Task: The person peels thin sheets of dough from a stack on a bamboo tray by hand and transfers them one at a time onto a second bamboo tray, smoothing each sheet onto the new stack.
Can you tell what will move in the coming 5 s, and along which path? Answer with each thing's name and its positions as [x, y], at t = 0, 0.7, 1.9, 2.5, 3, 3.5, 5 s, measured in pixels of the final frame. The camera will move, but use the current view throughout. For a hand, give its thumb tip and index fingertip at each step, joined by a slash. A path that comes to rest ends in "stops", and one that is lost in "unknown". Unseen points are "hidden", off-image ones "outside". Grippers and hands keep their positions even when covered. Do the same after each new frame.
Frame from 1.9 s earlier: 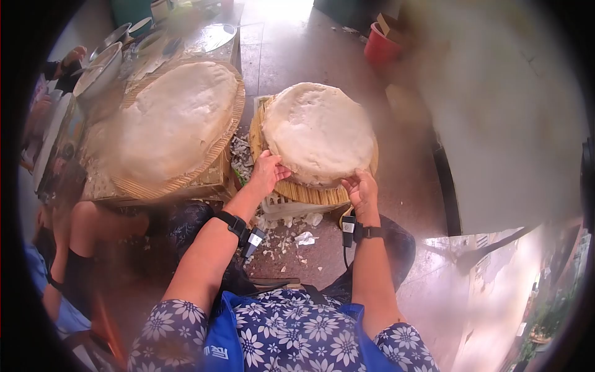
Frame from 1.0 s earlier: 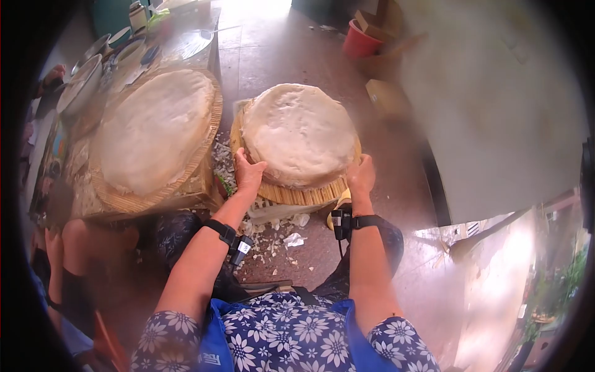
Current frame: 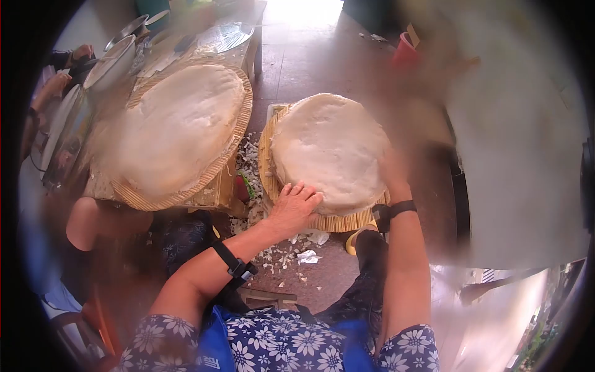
thin round dough sheet: [181, 127] [181, 127] [172, 124] [181, 110] [246, 98] [335, 150] [331, 147]
left hand: [314, 217]/[320, 196] [286, 205]/[288, 195] [138, 152]/[134, 138] [170, 175]/[181, 164] [201, 151]/[211, 141] [284, 162]/[284, 154] [283, 170]/[272, 150]
right hand: [381, 159]/[385, 151] [335, 189]/[337, 178] [206, 108]/[210, 112] [245, 91]/[243, 84] [316, 104]/[322, 88] [355, 194]/[356, 188] [355, 211]/[356, 214]

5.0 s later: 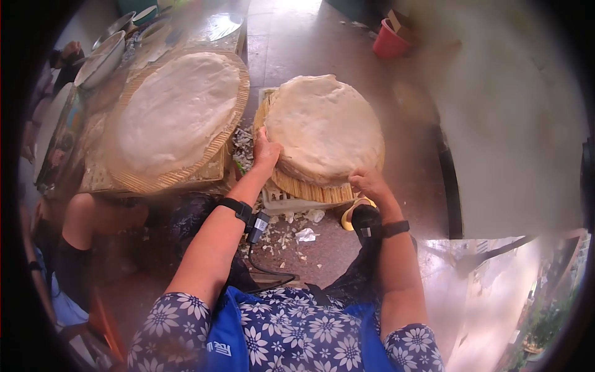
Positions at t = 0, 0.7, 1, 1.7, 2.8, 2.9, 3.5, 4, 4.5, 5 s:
thin round dough sheet: [178, 112] [178, 112] [178, 112] [178, 112] [178, 112] [178, 112] [214, 102] [209, 104] [211, 100] [301, 78]
left hand: [280, 146]/[267, 128] [286, 148]/[265, 124] [287, 150]/[265, 124] [285, 140]/[281, 123] [104, 144]/[99, 143] [102, 146]/[98, 146] [100, 148]/[98, 147] [101, 146]/[102, 146] [119, 137]/[113, 135] [207, 106]/[199, 95]
right hand: [351, 178]/[351, 182] [375, 160]/[379, 150] [369, 156]/[375, 148] [364, 144]/[368, 138] [225, 80]/[232, 77] [226, 77]/[232, 75] [212, 82]/[218, 82] [220, 78]/[218, 77] [215, 81]/[214, 68] [356, 50]/[351, 32]

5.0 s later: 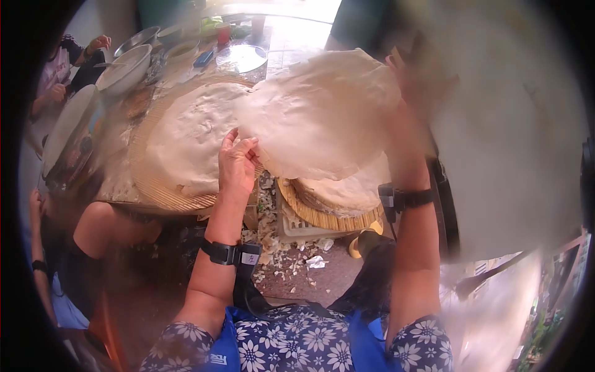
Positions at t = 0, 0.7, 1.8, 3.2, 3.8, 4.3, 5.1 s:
thin round dough sheet: [318, 115] [344, 161] [343, 161] [338, 159] [340, 162] [333, 165] [333, 165]
left hand: [254, 139]/[241, 126] [312, 180]/[310, 180] [311, 182]/[309, 182] [309, 183]/[302, 178] [307, 188]/[300, 176] [319, 206]/[321, 196] [309, 205]/[311, 195]
right hand: [385, 107]/[382, 91] [392, 154]/[391, 150] [392, 154]/[396, 149] [361, 197]/[363, 190] [361, 205]/[365, 201] [358, 158]/[360, 147] [334, 132]/[335, 125]

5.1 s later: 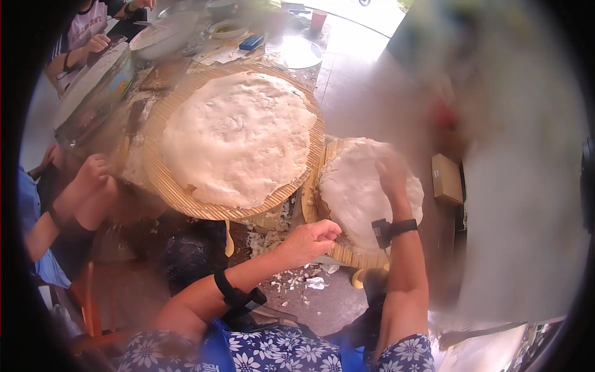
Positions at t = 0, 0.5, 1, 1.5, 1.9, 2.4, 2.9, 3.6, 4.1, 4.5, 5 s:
thin round dough sheet with ragged edge: [239, 138] [239, 138] [239, 138] [241, 132] [248, 126] [263, 132] [312, 145] [371, 192] stops
left hand: [333, 245]/[337, 233] [233, 152]/[235, 133] [150, 144]/[145, 136] [151, 138]/[151, 133] [175, 140]/[177, 129] [202, 163]/[211, 148] [248, 159]/[250, 141] [338, 209]/[338, 202] [339, 214]/[338, 209] [337, 213]/[338, 207] [329, 206]/[326, 201]
right hand: [377, 163]/[379, 156] [303, 185]/[300, 174] [263, 211]/[266, 195] [266, 205]/[269, 191] [295, 200]/[300, 189] [322, 173]/[320, 163] [384, 181]/[386, 163] [416, 225]/[417, 217] [420, 231]/[421, 223] [427, 228]/[430, 219] [410, 231]/[413, 220]

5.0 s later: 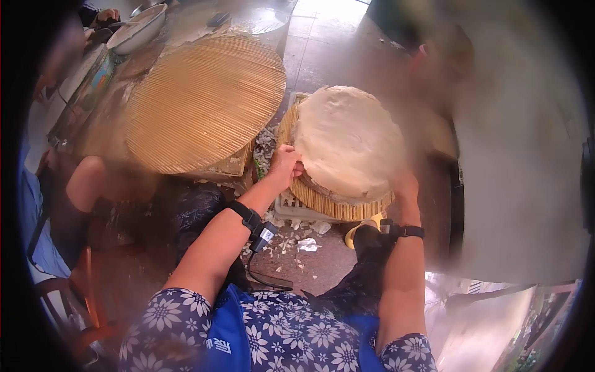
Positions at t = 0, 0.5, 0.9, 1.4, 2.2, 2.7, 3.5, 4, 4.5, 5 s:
left hand: [301, 154]/[299, 151] [306, 164]/[307, 147] [307, 173]/[304, 155] [296, 205]/[294, 191] [325, 200]/[341, 182] [321, 201]/[337, 183] [319, 195]/[326, 185] [317, 195]/[325, 186] [318, 196]/[326, 184] [318, 190]/[331, 180]
right hand: [394, 177]/[396, 167] [380, 176]/[385, 163] [380, 180]/[384, 167] [379, 178]/[382, 166] [374, 195]/[369, 188] [370, 194]/[367, 189] [331, 103]/[333, 94] [324, 94]/[321, 88] [311, 101]/[305, 96] [431, 173]/[427, 171]

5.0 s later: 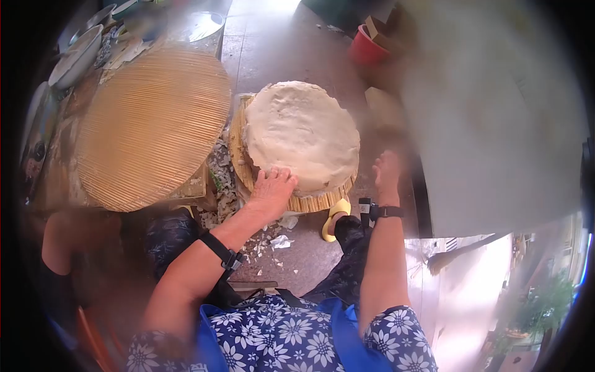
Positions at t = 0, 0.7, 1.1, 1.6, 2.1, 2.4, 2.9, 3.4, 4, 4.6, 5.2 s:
left hand: [281, 191]/[292, 178] [287, 195]/[297, 178] [281, 196]/[288, 184] [267, 191]/[274, 176] [261, 198]/[267, 186] [260, 195]/[265, 185] [260, 198]/[264, 190] [256, 202]/[258, 192] [267, 183]/[267, 166] [283, 168]/[287, 167] [257, 149]/[253, 139]
right hand: [387, 151]/[383, 149] [362, 158]/[366, 153] [356, 155]/[357, 149] [341, 152]/[338, 143] [334, 195]/[332, 186] [299, 188]/[297, 175] [296, 173]/[294, 162] [283, 176]/[282, 165] [280, 167]/[277, 157] [258, 196]/[255, 191] [312, 171]/[311, 164]

